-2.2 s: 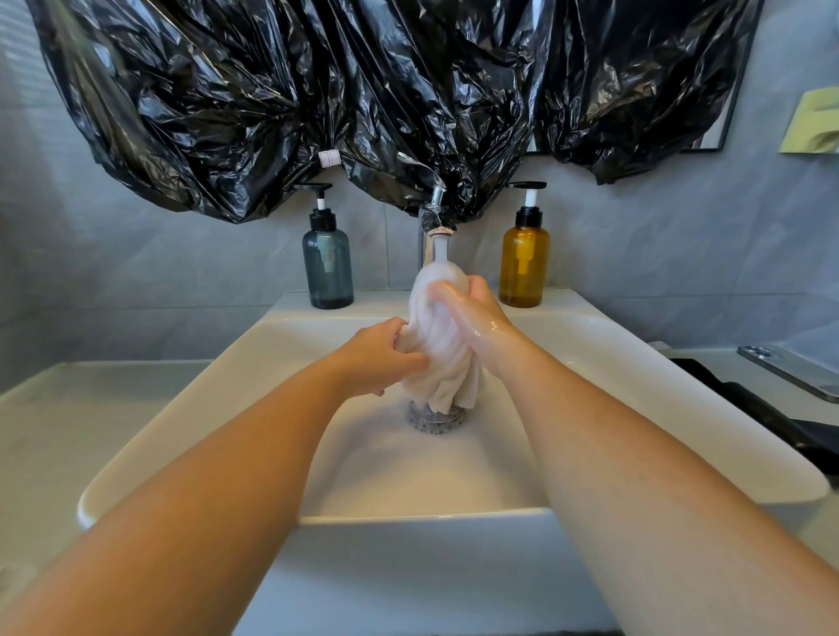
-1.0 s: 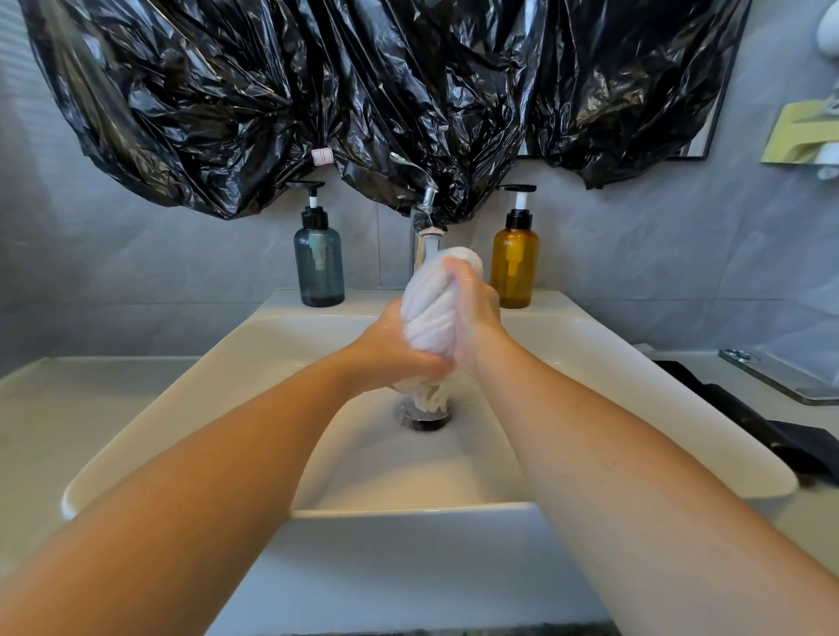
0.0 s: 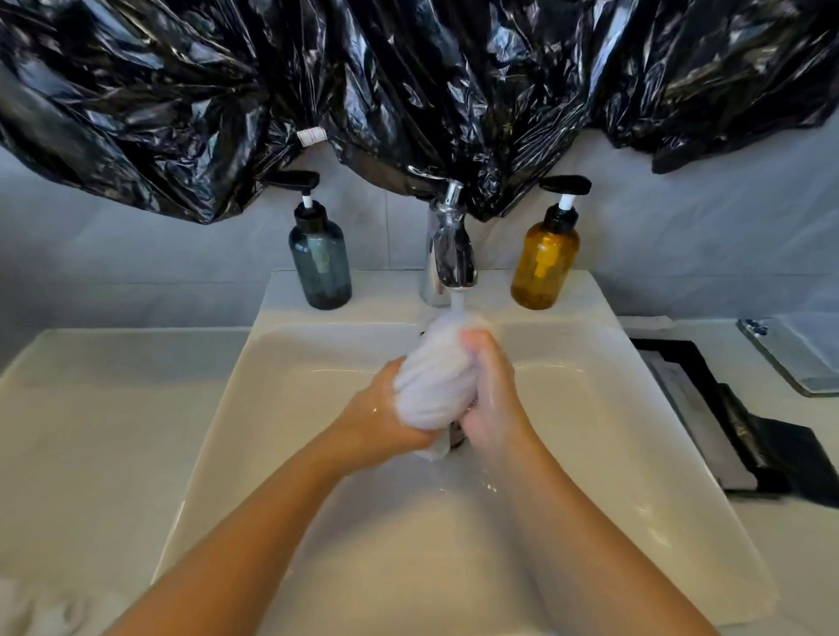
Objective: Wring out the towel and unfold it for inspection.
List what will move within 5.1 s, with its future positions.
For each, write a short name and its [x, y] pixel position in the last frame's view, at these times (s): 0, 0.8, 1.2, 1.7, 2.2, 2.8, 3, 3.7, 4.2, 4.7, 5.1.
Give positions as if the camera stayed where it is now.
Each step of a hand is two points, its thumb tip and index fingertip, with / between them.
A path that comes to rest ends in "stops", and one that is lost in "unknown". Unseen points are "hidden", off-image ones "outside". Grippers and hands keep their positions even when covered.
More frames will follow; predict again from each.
white towel with orange lettering: [437, 378] [454, 388] [446, 372] [449, 366] [441, 375] [441, 378] [446, 371] [442, 384] [438, 364] [438, 369] [440, 379]
left hand: [441, 433]/[438, 377] [444, 428]/[426, 376] [444, 402]/[418, 352] [421, 339]/[451, 360] [421, 351]/[414, 325] [412, 368]/[439, 380] [409, 346]/[412, 334] [406, 367]/[435, 366] [400, 361]/[384, 342] [400, 364]/[432, 363] [387, 357]/[406, 371]
right hand: [453, 332]/[445, 339] [464, 347]/[456, 352] [474, 327]/[454, 332] [467, 338]/[452, 329] [476, 323]/[453, 338] [453, 331]/[446, 331] [475, 318]/[466, 311] [456, 331]/[443, 334] [484, 324]/[477, 318] [445, 310]/[430, 321] [462, 325]/[439, 332]

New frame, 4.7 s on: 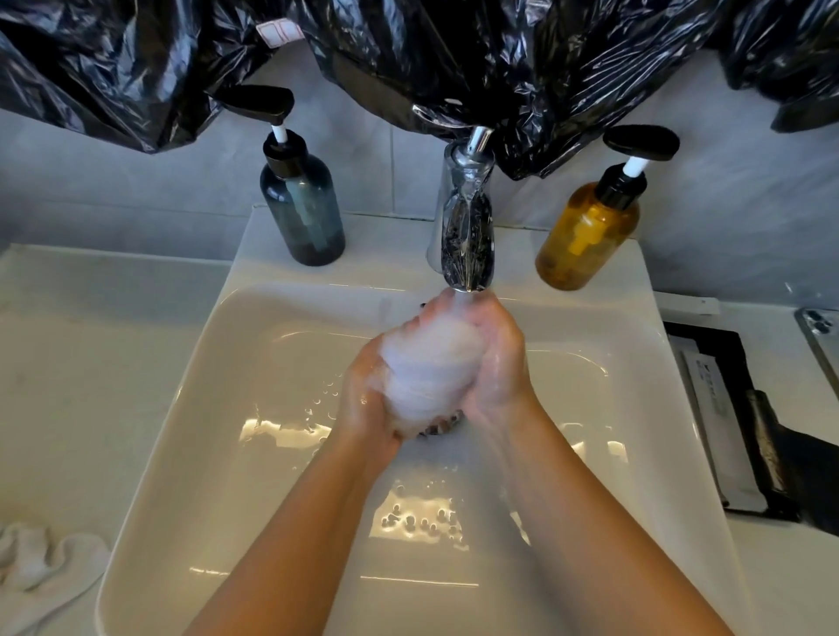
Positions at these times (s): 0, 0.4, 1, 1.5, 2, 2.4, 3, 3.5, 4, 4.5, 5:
white towel with orange lettering: [431, 367] [435, 373] [424, 381] [432, 388] [449, 384] [465, 374] [444, 372] [464, 394] [451, 367] [462, 380] [452, 371]
left hand: [391, 347]/[428, 352] [374, 344]/[397, 353] [359, 355]/[389, 351] [402, 390]/[399, 373] [452, 376]/[426, 364] [454, 419]/[432, 342] [471, 415]/[428, 374] [464, 474]/[475, 409] [439, 427]/[416, 377] [447, 457]/[468, 400] [424, 429]/[428, 317]
right hand: [447, 307]/[427, 315] [468, 313]/[440, 317] [468, 316]/[436, 315] [493, 295]/[427, 319] [467, 280]/[444, 301] [495, 311]/[476, 304] [454, 313]/[440, 313] [495, 319]/[453, 326] [465, 306]/[447, 306] [489, 332]/[441, 331] [476, 338]/[467, 316]

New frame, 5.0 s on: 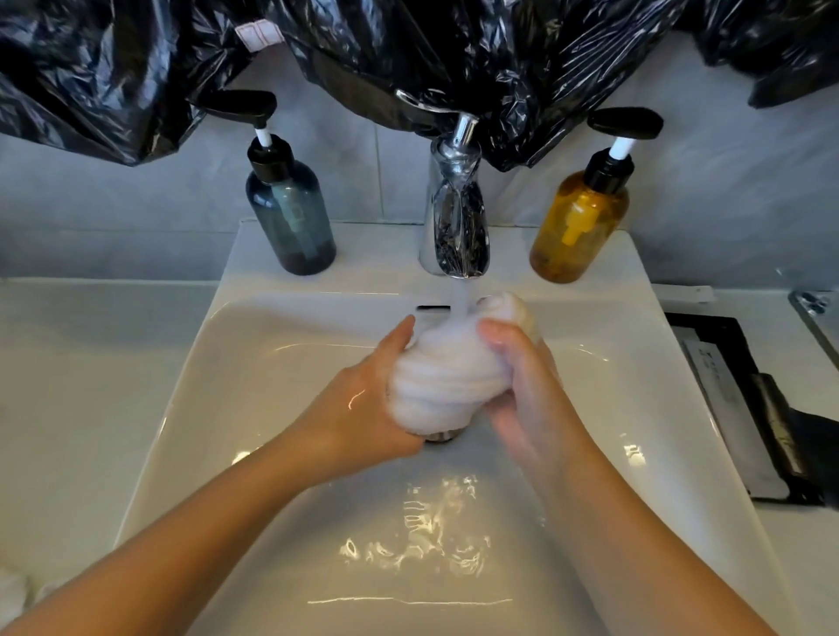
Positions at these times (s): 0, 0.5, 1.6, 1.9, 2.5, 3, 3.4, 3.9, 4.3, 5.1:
white towel with orange lettering: [454, 370] [451, 370] [448, 360] [444, 362] [420, 364] [462, 362] [443, 364] [429, 351] [424, 352] [462, 354]
left hand: [429, 433]/[425, 317] [431, 451]/[456, 404] [420, 352]/[412, 321] [409, 361]/[429, 376] [372, 342]/[394, 363] [393, 332]/[448, 340] [403, 337]/[445, 351] [388, 350]/[377, 322] [372, 320]/[419, 337] [419, 346]/[418, 323]
right hand: [476, 331]/[464, 312] [453, 317]/[436, 304] [471, 302]/[486, 279] [457, 324]/[453, 312] [453, 305]/[454, 298] [516, 295]/[511, 286] [469, 307]/[477, 298] [523, 306]/[446, 293] [489, 293]/[460, 296] [579, 316]/[522, 299]

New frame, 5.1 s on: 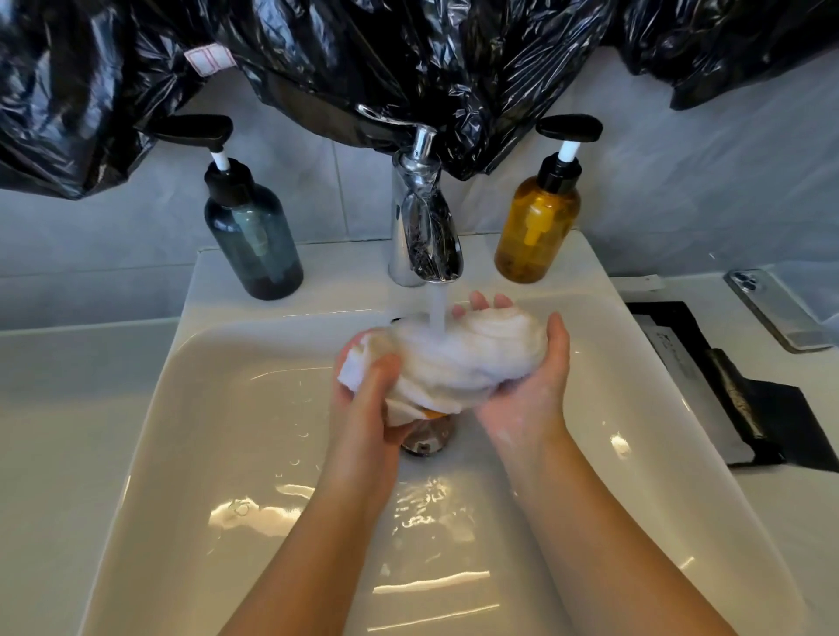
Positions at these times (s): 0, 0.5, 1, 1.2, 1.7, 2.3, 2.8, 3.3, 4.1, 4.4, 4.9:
white towel with orange lettering: [443, 361] [424, 383] [392, 382] [406, 386] [351, 378] [450, 404] [453, 401] [475, 389] [428, 375] [461, 424] [435, 442]
chrome faucet lever handle: [391, 119] [391, 119] [391, 119] [376, 116] [378, 150] stops
left hand: [401, 357]/[396, 335] [371, 355]/[409, 367] [342, 360]/[356, 368] [354, 365]/[359, 373] [289, 355]/[265, 329] [362, 372]/[422, 391] [485, 468]/[388, 357] [478, 461]/[443, 309] [475, 408]/[470, 385] [378, 320]/[426, 348] [433, 367]/[409, 359]
right hand: [549, 312]/[495, 300] [471, 312]/[466, 341] [477, 237]/[467, 196] [389, 123]/[359, 78] [501, 316]/[491, 321] [490, 364]/[442, 342] [492, 348]/[476, 355] [481, 328]/[485, 309] [434, 485]/[411, 402] [525, 523]/[439, 511] [436, 528]/[410, 497]

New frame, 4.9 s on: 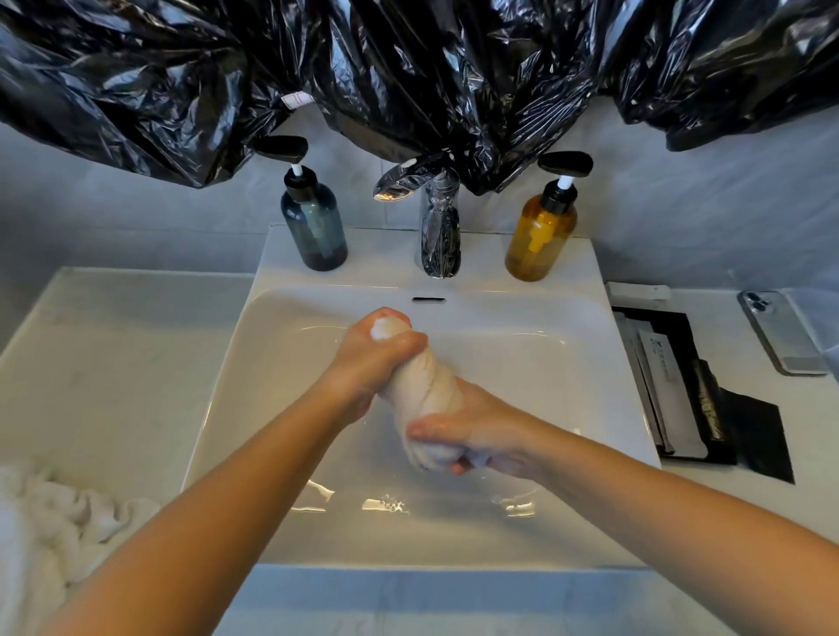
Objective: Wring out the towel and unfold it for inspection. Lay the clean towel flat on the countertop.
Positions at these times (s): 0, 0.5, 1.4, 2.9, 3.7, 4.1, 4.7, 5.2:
white towel with orange lettering: [423, 391] [423, 381] [396, 378] [147, 231] outside hidden hidden hidden
left hand: [430, 338]/[414, 330] [418, 289]/[417, 306] [374, 313]/[390, 324] [128, 248]/[83, 244] unknown
right hand: [412, 442]/[402, 427] [423, 423]/[396, 397] [362, 418]/[390, 391] [268, 305]/[261, 211] unknown

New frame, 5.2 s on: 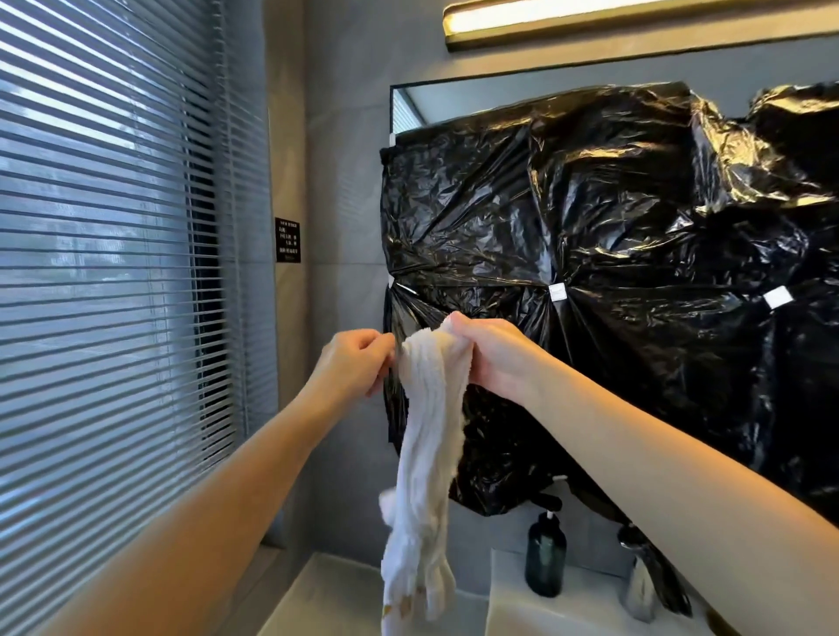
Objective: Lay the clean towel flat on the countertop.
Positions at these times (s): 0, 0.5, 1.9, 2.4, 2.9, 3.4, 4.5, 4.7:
white towel with orange lettering: [427, 452] [416, 450] [425, 518] [412, 569] [425, 551] [414, 569] [373, 599] [370, 602]
left hand: [394, 336]/[394, 364] [357, 361]/[364, 361] [331, 440]/[336, 424] [320, 521]/[314, 530] [320, 475]/[307, 464] [276, 502]/[274, 496] [289, 472]/[288, 479] [283, 519]/[293, 516]
right hand: [446, 321]/[435, 340] [458, 344]/[452, 348] [521, 374]/[527, 385] [516, 403]/[520, 420] [519, 424]/[529, 441] [510, 435]/[510, 444] [465, 503]/[479, 522] [468, 550]/[473, 563]

